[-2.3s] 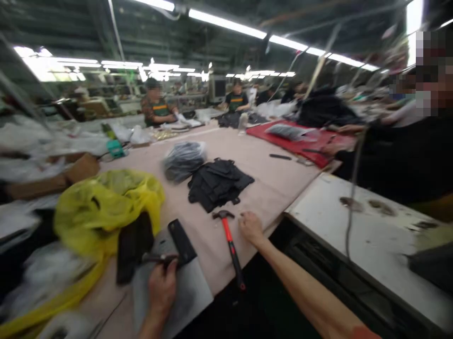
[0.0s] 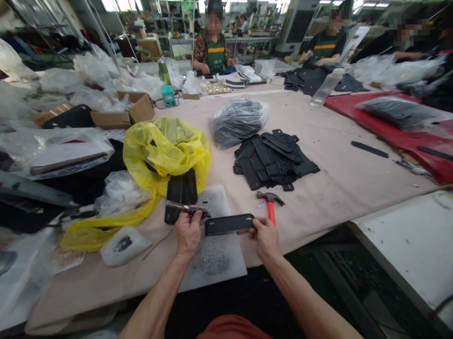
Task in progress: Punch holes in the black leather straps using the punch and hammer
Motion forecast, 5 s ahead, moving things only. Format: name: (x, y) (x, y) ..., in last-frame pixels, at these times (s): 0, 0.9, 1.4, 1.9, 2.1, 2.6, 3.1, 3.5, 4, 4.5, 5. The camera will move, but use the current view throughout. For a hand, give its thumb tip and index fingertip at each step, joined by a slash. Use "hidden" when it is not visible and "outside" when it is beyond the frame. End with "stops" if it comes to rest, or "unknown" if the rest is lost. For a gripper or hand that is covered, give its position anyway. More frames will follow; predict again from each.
metal hole punch: (188, 208) (198, 203) (201, 202) (201, 201) (204, 197) (207, 199) (209, 200) (213, 201) (208, 199) (208, 200) (214, 200)
black leather strap: (229, 224) (227, 229) (231, 233) (229, 233) (229, 228) stops
left hand: (200, 211)/(200, 209) (209, 207)/(208, 204) (211, 207)/(212, 204) (210, 205)/(210, 203) (213, 202)/(214, 200) (217, 203)/(219, 201) (218, 203)/(220, 201) (221, 203)/(222, 201) (218, 202)/(219, 200) (219, 202)/(220, 201) (220, 203)/(223, 201)
right hand: (254, 218)/(255, 219) (238, 237)/(240, 243) (239, 243)/(240, 240) (231, 216)/(229, 212) (230, 211)/(227, 207) (225, 229)/(229, 210) stops

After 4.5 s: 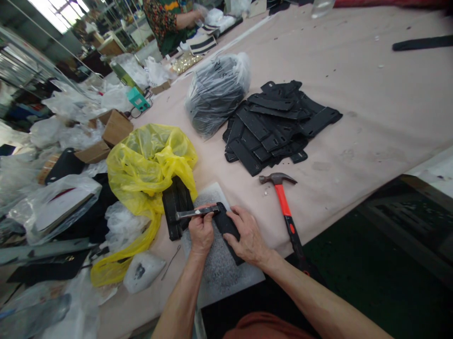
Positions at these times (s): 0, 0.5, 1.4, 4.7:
metal hole punch: (198, 212) (205, 209) (211, 206) (194, 232)
red and black claw hammer: (287, 215) (287, 215) (291, 228) (279, 215)
left hand: (210, 211)/(214, 208) (214, 210)/(217, 206) (215, 212)/(217, 208) (207, 236)/(205, 225)
right hand: (228, 235)/(227, 214) (227, 236)/(226, 214) (284, 223)/(285, 227) (219, 248)/(218, 240)

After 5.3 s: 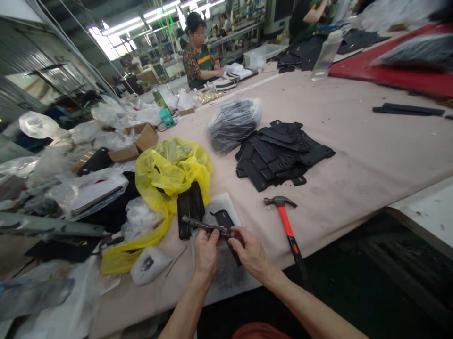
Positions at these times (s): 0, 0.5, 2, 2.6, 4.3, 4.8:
metal hole punch: (207, 227) (226, 233) (121, 264) (143, 253) (182, 272) (200, 259)
left hand: (217, 229)/(216, 227) (223, 253)/(225, 246) (161, 261)/(132, 265) (161, 258)/(136, 261) unknown
right hand: (231, 240)/(227, 231) (218, 238)/(220, 230) (117, 264)/(124, 263) (139, 255)/(141, 256) (172, 240)/(174, 262) unknown

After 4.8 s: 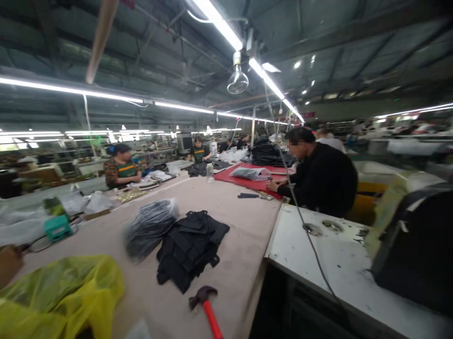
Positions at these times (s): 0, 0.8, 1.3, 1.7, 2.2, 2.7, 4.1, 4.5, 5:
red and black claw hammer: (211, 316) (211, 316) (211, 316) (211, 316) (211, 316) (211, 316) (162, 261) (174, 228) (186, 313)

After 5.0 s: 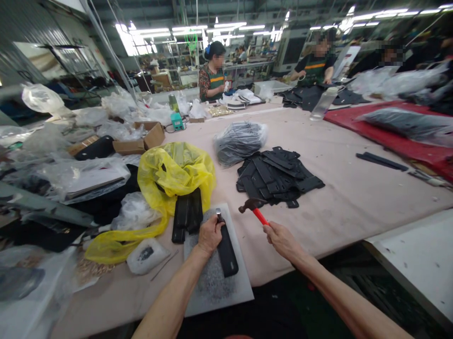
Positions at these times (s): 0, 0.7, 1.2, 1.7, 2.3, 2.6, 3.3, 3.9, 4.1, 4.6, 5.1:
metal hole punch: (219, 218) (202, 214) (205, 220) (206, 219) (205, 218) (205, 220) (196, 228) (197, 239) stops
red and black claw hammer: (263, 220) (265, 236) stops
black leather strap: (226, 250) (225, 243) (227, 250) (227, 250) (226, 246) (226, 246) (234, 237) hidden hidden hidden hidden
left hand: (220, 222)/(221, 221) (212, 219)/(213, 218) (212, 225)/(214, 223) (211, 225)/(213, 222) (212, 226)/(214, 222) (212, 225)/(214, 223) (206, 232)/(207, 229) (202, 243)/(206, 238) (202, 245)/(207, 240) unknown
right hand: (265, 223)/(265, 232) (224, 257)/(224, 234) (227, 225)/(223, 222) (225, 225)/(224, 228) (325, 303)/(330, 316) (322, 297)/(309, 286) (241, 246)/(240, 237) (221, 199)/(221, 199) (184, 216)/(192, 210) unknown

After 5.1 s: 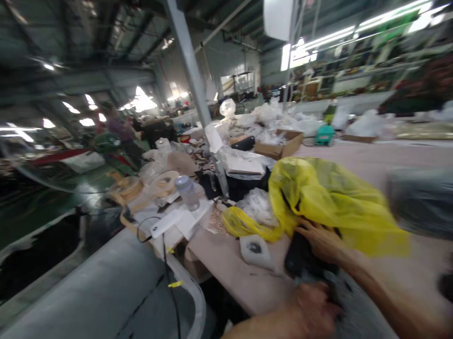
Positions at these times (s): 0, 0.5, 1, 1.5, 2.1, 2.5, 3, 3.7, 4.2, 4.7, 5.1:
metal hole punch: (327, 288) (327, 286) (326, 282) (366, 278) (369, 291) (377, 297) (381, 303) (386, 308) (394, 309) (402, 319) (393, 311)
black leather strap: (315, 254) (327, 252) outside outside outside outside outside outside stops
left hand: (337, 317)/(336, 313) (332, 301)/(340, 302) (338, 300)/(341, 299) (383, 298)/(384, 298) (391, 315)/(391, 313) (399, 320)/(398, 317) (398, 321)/(402, 320) (388, 318)/(395, 317) (388, 319)/(394, 321) (391, 323)/(400, 326) (390, 319)/(392, 323)
right hand: (314, 241)/(295, 230) (340, 236)/(334, 235) outside outside outside outside outside outside unknown

